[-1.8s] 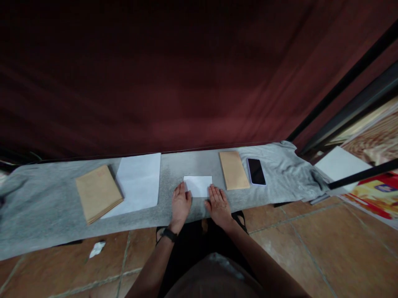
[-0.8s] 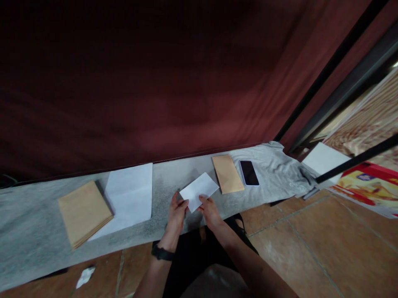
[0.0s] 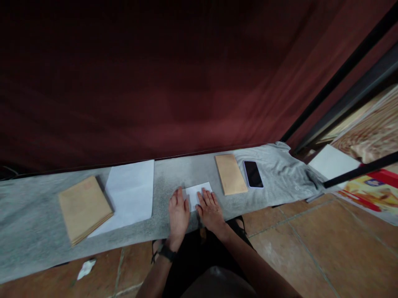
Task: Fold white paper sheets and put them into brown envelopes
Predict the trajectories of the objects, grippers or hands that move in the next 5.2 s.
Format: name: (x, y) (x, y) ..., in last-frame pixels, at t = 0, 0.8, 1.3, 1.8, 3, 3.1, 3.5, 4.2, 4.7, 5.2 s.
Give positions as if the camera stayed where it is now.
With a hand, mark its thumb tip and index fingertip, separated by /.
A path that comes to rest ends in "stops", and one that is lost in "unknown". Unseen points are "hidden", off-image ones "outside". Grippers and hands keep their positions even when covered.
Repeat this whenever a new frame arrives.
left hand: (188, 201)/(183, 188) (197, 214)/(189, 199) (191, 208)/(185, 195) (195, 208)/(195, 194) (189, 216)/(195, 204) (194, 212)/(196, 200) (201, 217)/(201, 201) (200, 221)/(198, 204) (197, 203)/(196, 190) (189, 204)/(184, 191)
right hand: (198, 207)/(198, 194) (206, 207)/(207, 193) (205, 207)/(206, 193) (197, 200)/(195, 190) (203, 197)/(205, 185) (203, 198)/(204, 187) (203, 216)/(201, 202) (202, 215)/(201, 201) (201, 201)/(199, 190) (203, 198)/(205, 185)

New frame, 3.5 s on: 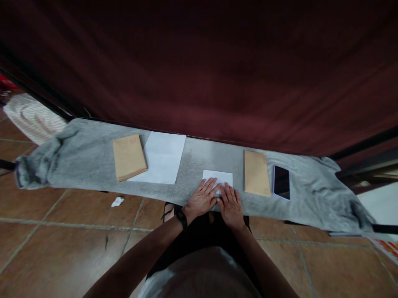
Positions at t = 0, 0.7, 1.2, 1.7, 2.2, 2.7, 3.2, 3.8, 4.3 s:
left hand: (216, 200)/(221, 186) (215, 204)/(218, 188) (216, 187)/(218, 175) (209, 185)/(207, 172) (205, 187)/(205, 175) (209, 198)/(207, 184) (202, 194)/(210, 187) (206, 177)/(205, 180) (204, 177)/(205, 176)
right hand: (218, 200)/(220, 187) (219, 200)/(221, 186) (221, 187)/(221, 177) (222, 185)/(229, 174) (211, 200)/(213, 187) (219, 203)/(224, 190) (220, 203)/(224, 190) (230, 181)/(229, 181) (228, 177)/(227, 173)

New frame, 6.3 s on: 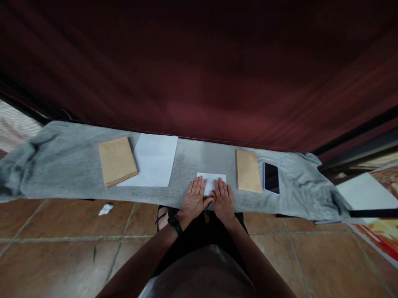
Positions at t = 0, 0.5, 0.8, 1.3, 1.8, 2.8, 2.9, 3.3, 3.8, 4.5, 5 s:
brown envelope: (118, 161) (118, 161) (118, 161) (118, 161) (118, 161) (118, 161) (118, 161) (118, 161) (118, 161) (115, 157) (133, 161)
left hand: (212, 199)/(207, 181) (211, 203)/(211, 185) (209, 205)/(206, 185) (205, 200)/(203, 184) (204, 189)/(204, 176) (199, 190)/(197, 176) (196, 188)/(194, 174) (186, 186)/(189, 173) (206, 196)/(207, 184) (124, 169)/(104, 167) unknown
right hand: (213, 194)/(215, 182) (212, 197)/(212, 185) (216, 198)/(218, 185) (219, 197)/(222, 185) (213, 189)/(213, 178) (221, 177)/(217, 176) (221, 174)/(218, 173) (225, 193)/(216, 190) (215, 190)/(214, 179) stops

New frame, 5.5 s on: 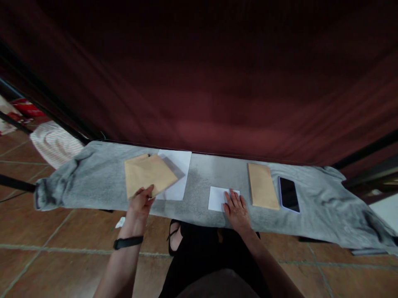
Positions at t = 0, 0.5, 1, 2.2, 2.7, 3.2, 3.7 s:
brown envelope: (167, 179) (183, 182) (183, 185) (200, 189) (207, 204) (212, 207) (218, 209)
right hand: (226, 206)/(226, 193) (226, 206)/(226, 194) (227, 207)/(226, 194) (219, 204)/(219, 201) (231, 211)/(230, 209) (230, 218)/(226, 217) (238, 214)/(233, 209)

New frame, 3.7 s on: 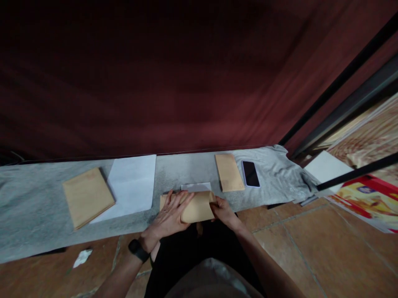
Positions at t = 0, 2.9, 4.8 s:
brown envelope: (188, 207) (204, 260) (205, 235)
left hand: (187, 221)/(194, 195) (188, 268)/(205, 241) (187, 241)/(202, 219)
right hand: (207, 206)/(203, 203) (161, 255)/(160, 235) (172, 233)/(178, 220)

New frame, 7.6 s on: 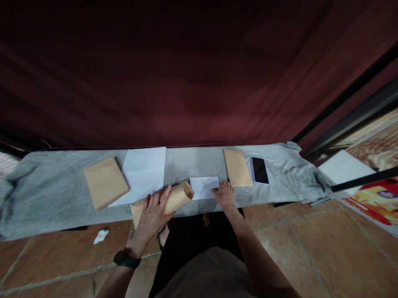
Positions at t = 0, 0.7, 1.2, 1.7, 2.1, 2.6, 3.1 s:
folded white paper: (205, 187) (213, 179) (209, 192) (210, 189) (203, 193) (204, 197) (210, 194)
brown envelope: (163, 204) (163, 204) (167, 203) (172, 199) (182, 195) (183, 197) (187, 195)
left hand: (171, 209)/(170, 187) (171, 208)/(171, 187) (175, 207)/(177, 185) (180, 206)/(178, 183) (185, 203)/(179, 182) (186, 204)/(185, 186) (187, 202)/(193, 182)
right hand: (216, 190)/(222, 184) (223, 184)/(220, 182) (222, 192)/(217, 193) (224, 187)/(222, 187) (210, 195)/(206, 199) (210, 196)/(207, 197) (213, 193)/(213, 193)

